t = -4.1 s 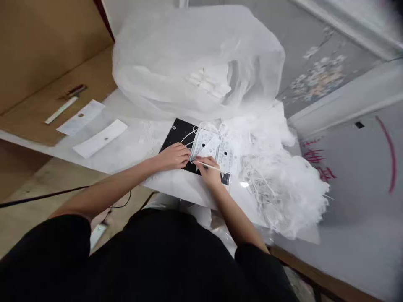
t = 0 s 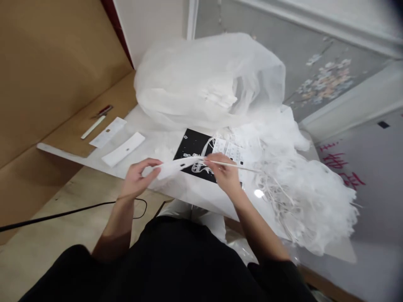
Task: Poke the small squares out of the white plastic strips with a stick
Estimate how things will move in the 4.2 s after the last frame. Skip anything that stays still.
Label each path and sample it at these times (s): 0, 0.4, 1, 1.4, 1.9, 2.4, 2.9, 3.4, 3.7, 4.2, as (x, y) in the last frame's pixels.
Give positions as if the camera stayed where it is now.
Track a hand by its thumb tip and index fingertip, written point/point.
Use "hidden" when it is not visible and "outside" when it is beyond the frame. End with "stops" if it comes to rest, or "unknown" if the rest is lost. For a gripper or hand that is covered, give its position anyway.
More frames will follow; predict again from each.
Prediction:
white stick tool: (233, 166) (134, 117) (139, 114) (142, 124) (207, 159) (228, 168) (227, 169) (218, 182) (246, 164) (344, 117)
white plastic strip: (181, 165) (127, 150) (128, 150) (130, 145) (121, 150) stops
white plastic strip: hidden hidden hidden hidden (223, 152) (223, 152) (223, 152) (223, 152) (226, 147) (296, 126)
left hand: (161, 168)/(163, 165) (109, 156)/(108, 154) (111, 157)/(107, 155) (132, 152)/(124, 144) (155, 148)/(145, 136) (204, 168)/(204, 169) (204, 168)/(204, 170) (205, 169)/(206, 171) (203, 173)/(203, 177) (200, 175)/(200, 177)
right hand: (208, 162)/(204, 161) (134, 130)/(133, 130) (135, 129)/(140, 132) (132, 130)/(133, 133) (192, 158)/(190, 154) (217, 167)/(214, 167) (216, 167)/(213, 167) (211, 172)/(207, 171) (236, 159)/(230, 160) (321, 109)/(313, 111)

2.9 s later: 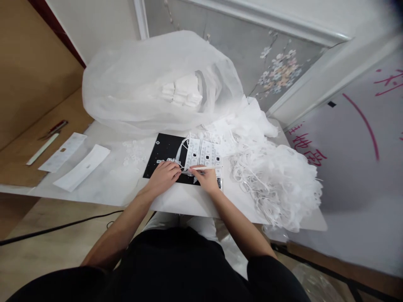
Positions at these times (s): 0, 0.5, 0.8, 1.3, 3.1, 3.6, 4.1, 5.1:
white stick tool: (203, 169) (196, 183) (220, 160) (294, 102) (211, 182) (249, 161) (312, 125) (245, 183)
white plastic strip: (193, 152) (193, 152) (195, 148) (258, 117) hidden hidden hidden (219, 185)
white plastic strip: (206, 154) (206, 154) (206, 154) (206, 154) (194, 159) (216, 142) (245, 120) (217, 173)
stringy white plastic cutout frame: (196, 156) (196, 156) (192, 160) (193, 162) (187, 159) (189, 161) (190, 163) (195, 160)
left hand: (180, 172)/(181, 174) (181, 172)/(182, 175) (179, 177)/(180, 181) (176, 180)/(175, 182) (185, 182)/(186, 185) (177, 182)/(176, 185) (189, 177)/(185, 157) (205, 182)/(206, 178)
right hand: (191, 169)/(189, 169) (187, 175)/(184, 174) (210, 157)/(205, 159) (275, 98)/(270, 101) (199, 178)/(194, 177) unknown

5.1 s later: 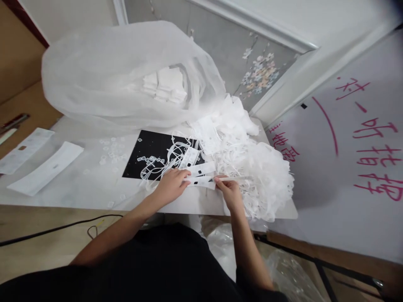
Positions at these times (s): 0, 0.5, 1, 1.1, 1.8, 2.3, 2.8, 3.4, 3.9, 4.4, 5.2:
white stick tool: (227, 179) (217, 159) (220, 160) (222, 161) (212, 169) (212, 182) (174, 151) (69, 125) (127, 143) (162, 148) (205, 154)
white plastic strip: (200, 169) (199, 170) (199, 171) (199, 171) (189, 172) (187, 178) (137, 167) (56, 168) (47, 167) (43, 170) (43, 170)
white plastic strip: (190, 158) (190, 158) (190, 158) (190, 158) (190, 158) (190, 158) (190, 158) (190, 158) (190, 158) (185, 169) (181, 150)
stringy white plastic cutout frame: (175, 159) (175, 159) (175, 159) (175, 159) (175, 159) (175, 159) (175, 159) (175, 159) (175, 159) (175, 173) (167, 166)
left hand: (189, 180)/(190, 175) (186, 173)/(185, 169) (189, 172)/(184, 171) (189, 171)/(185, 171) (176, 169)/(175, 168) (172, 175)/(171, 174) (110, 174)/(110, 177) (26, 181)/(26, 182) (24, 171)/outside (191, 156)/(191, 151) (179, 137)/(176, 129)
right hand: (216, 177)/(215, 183) (213, 161)/(211, 162) (215, 162)/(214, 164) (215, 162)/(214, 165) (200, 175)/(198, 175) (200, 185)/(198, 184) (155, 158)/(159, 163) (66, 143)/(75, 146) (99, 152)/(104, 150) unknown

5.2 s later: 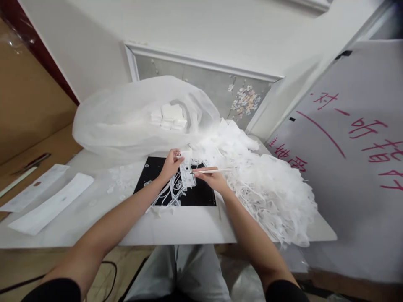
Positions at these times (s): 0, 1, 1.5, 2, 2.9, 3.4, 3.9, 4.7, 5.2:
white stick tool: (211, 171) (200, 183) (225, 167) (283, 172) (181, 172) (275, 142) (285, 160) (87, 167) (96, 168)
white plastic strip: (187, 170) (182, 169) (194, 168) (258, 164) (81, 166) (80, 169) (129, 184) outside (6, 216)
stringy white plastic cutout frame: (174, 188) (172, 187) (177, 182) (164, 183) (141, 184) (221, 163) hidden hidden hidden
left hand: (184, 159)/(181, 152) (185, 190)/(183, 192) (172, 197)/(172, 199) unknown
right hand: (196, 174)/(194, 171) (188, 186)/(184, 187) (213, 162)/(210, 162) (265, 154)/(261, 153) (164, 181)/(166, 180) (245, 149)/(243, 149) (264, 174)/(266, 174) (75, 175)/(72, 177) (87, 173)/(88, 177)

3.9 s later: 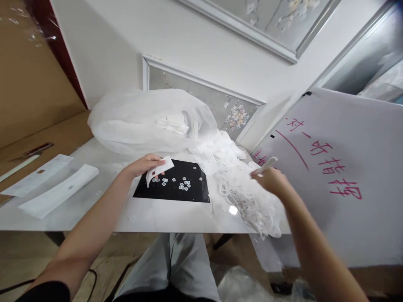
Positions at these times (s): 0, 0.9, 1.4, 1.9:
white stick tool: (266, 165) (98, 159) (103, 161) (102, 156)
white plastic strip: (159, 169) (56, 188) (64, 192) (67, 191)
left hand: (167, 163)/(166, 169) (30, 195)/(29, 194) (45, 201)/(43, 200) (47, 208)/(39, 209)
right hand: (250, 176)/(252, 176) (86, 165)/(82, 167) (94, 165)/(93, 169) (90, 170)/(92, 171)

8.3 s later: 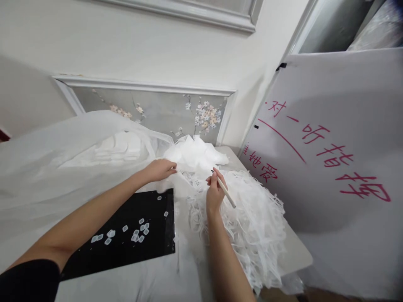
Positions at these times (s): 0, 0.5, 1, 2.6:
white stick tool: (224, 189) (197, 210) (172, 217) (175, 147)
white perforated plastic sheet: (184, 181) (144, 194) (93, 269) hidden
left hand: (175, 169)/(172, 171) (138, 179)/(147, 181) (89, 273)/(105, 264) unknown
right hand: (216, 173)/(213, 169) (172, 191)/(180, 190) (152, 210)/(159, 205) (143, 100)/(169, 114)

